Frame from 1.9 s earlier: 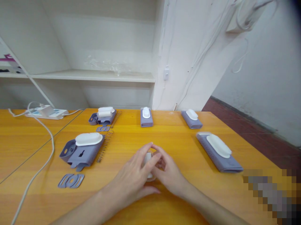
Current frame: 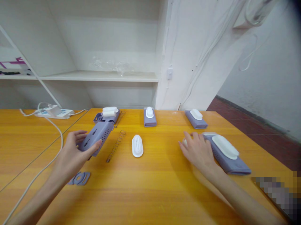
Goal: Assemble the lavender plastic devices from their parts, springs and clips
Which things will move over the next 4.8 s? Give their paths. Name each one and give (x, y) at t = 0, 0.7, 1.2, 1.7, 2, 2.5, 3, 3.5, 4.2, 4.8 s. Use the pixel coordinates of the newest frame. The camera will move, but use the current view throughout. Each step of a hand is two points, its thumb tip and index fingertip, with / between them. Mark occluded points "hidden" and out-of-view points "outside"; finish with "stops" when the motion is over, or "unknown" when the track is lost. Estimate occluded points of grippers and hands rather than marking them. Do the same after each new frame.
lavender plastic device body: (97, 136) (155, 138) (149, 143) (150, 141) (152, 141) (150, 135) stops
white lint roller: (185, 144) (185, 143) (185, 144) (186, 143) (186, 141) (175, 132) (164, 134) (164, 131) (164, 132) (161, 136)
left hand: (100, 139)/(88, 131) (157, 135)/(151, 134) (153, 140)/(140, 132) (154, 150)/(146, 133) (154, 151)/(150, 130) (152, 146)/(152, 125) (148, 143)/(154, 127) (147, 141)/(153, 126) (147, 141)/(153, 127) (146, 143)/(149, 123)
right hand: (182, 141)/(185, 137) (184, 140)/(187, 139) (184, 140)/(187, 142) (183, 139)/(189, 140) (186, 140)/(186, 133) (180, 128)/(179, 123) (165, 129)/(163, 125) (168, 127)/(166, 123) (167, 128)/(165, 124) (163, 131)/(160, 127)

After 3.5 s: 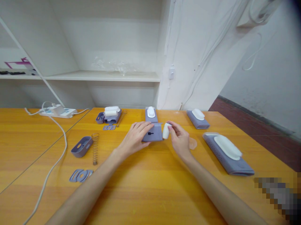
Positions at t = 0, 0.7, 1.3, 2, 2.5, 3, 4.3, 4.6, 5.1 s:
lavender plastic device body: (151, 133) (152, 133) (151, 135) (152, 134) (151, 134) (151, 132) (152, 131) (147, 129) (145, 127)
white lint roller: (166, 131) (166, 132) (163, 135) (164, 134) (164, 134) (164, 132) (165, 128) (160, 125) (158, 123)
clear plastic roller cover: (192, 144) (192, 144) (192, 144) (192, 144) (192, 144) (192, 144) (192, 144) (182, 141) (182, 139)
left hand: (149, 141)/(155, 126) (148, 141)/(155, 126) (147, 143)/(151, 122) (148, 141)/(153, 125) (148, 142)/(151, 124) (149, 140)/(151, 123) (151, 140)/(152, 121) (148, 138)/(148, 120) (147, 137)/(146, 119)
right hand: (170, 127)/(167, 123) (169, 127)/(167, 124) (165, 130)/(162, 127) (166, 129)/(163, 125) (163, 134)/(163, 125) (159, 140)/(165, 121) (164, 128)/(161, 122) (184, 122)/(183, 118) (184, 143)/(185, 128)

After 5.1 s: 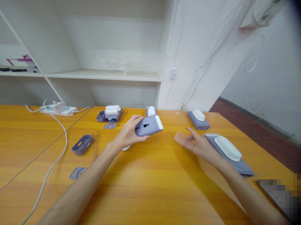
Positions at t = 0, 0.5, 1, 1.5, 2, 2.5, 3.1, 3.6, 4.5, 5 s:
lavender plastic device body: (146, 126) (154, 132) (158, 135) (159, 135) (161, 137) (161, 137) (160, 140) (158, 145) (159, 147) (160, 147)
white oval brush: (126, 148) hidden hidden hidden (131, 138) (130, 137) (116, 134) (148, 134) (156, 140) (157, 139)
white lint roller: (159, 122) (167, 131) (170, 131) (173, 130) (174, 132) (173, 132) (174, 137) hidden hidden hidden
clear plastic roller cover: (182, 139) (171, 133) (171, 133) (174, 132) (176, 133) (175, 133) (175, 139) (172, 142) (172, 148) (172, 148)
left hand: (148, 136)/(147, 118) (152, 143)/(155, 123) (155, 144)/(160, 125) (156, 141)/(154, 124) (133, 142)/(131, 135) (134, 139)/(130, 132) (125, 130)/(116, 132) (149, 143)/(147, 133) (156, 145)/(155, 136) (156, 143)/(155, 133)
right hand: (184, 143)/(186, 128) (172, 131)/(172, 118) (166, 129)/(167, 122) (167, 129)/(168, 124) (169, 130)/(170, 128) (168, 131)/(170, 130) (167, 136)/(171, 138) (164, 139)/(165, 137) (165, 138)/(164, 140) (167, 136)/(166, 139)

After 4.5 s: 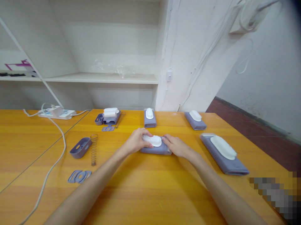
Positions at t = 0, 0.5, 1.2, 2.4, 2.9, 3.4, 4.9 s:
lavender plastic device body: (156, 148) (156, 148) (153, 146) (155, 139) stops
white oval brush: (152, 141) (152, 140) (153, 139) (155, 134) stops
clear plastic roller cover: (169, 149) (170, 149) (166, 140) hidden (167, 137) stops
long metal coil spring: (94, 150) (94, 150) (94, 150) (103, 141) (154, 162) (173, 124) (166, 115)
flat lavender slotted plate: (79, 177) (79, 177) (79, 177) (79, 177) (79, 177) (81, 179) (150, 116)
left hand: (153, 147)/(152, 137) (153, 144)/(152, 134) (153, 149)/(148, 135) (105, 149)/(103, 149) (148, 177)/(147, 172) (95, 175)/(80, 180) (154, 118)/(153, 105)
right hand: (163, 139)/(162, 141) (164, 138)/(164, 141) (157, 143)/(164, 138) (161, 144)/(170, 128) (158, 150)/(152, 142) (162, 138)/(159, 142) (162, 115)/(163, 113)

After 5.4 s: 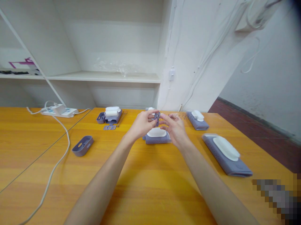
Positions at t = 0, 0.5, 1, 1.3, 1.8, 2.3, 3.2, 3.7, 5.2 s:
long metal coil spring: (178, 117) (175, 121) (177, 121) (176, 122) (176, 124) (177, 120) (178, 120) (176, 120) (173, 115)
right hand: (163, 115)/(168, 117) (157, 119)/(158, 115) (161, 116)/(160, 114) (158, 119)/(157, 115) (158, 119)/(157, 115) (159, 117)/(158, 115) (159, 117)/(159, 115) (159, 118)/(158, 115) (158, 122)/(157, 118)

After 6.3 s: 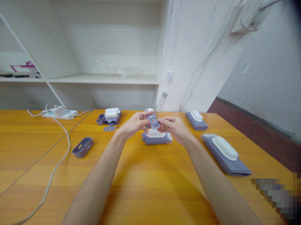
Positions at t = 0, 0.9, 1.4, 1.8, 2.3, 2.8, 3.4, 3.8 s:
long metal coil spring: (160, 105) (161, 109) (167, 119) (161, 116) (162, 104) (163, 109) (168, 109) (171, 117)

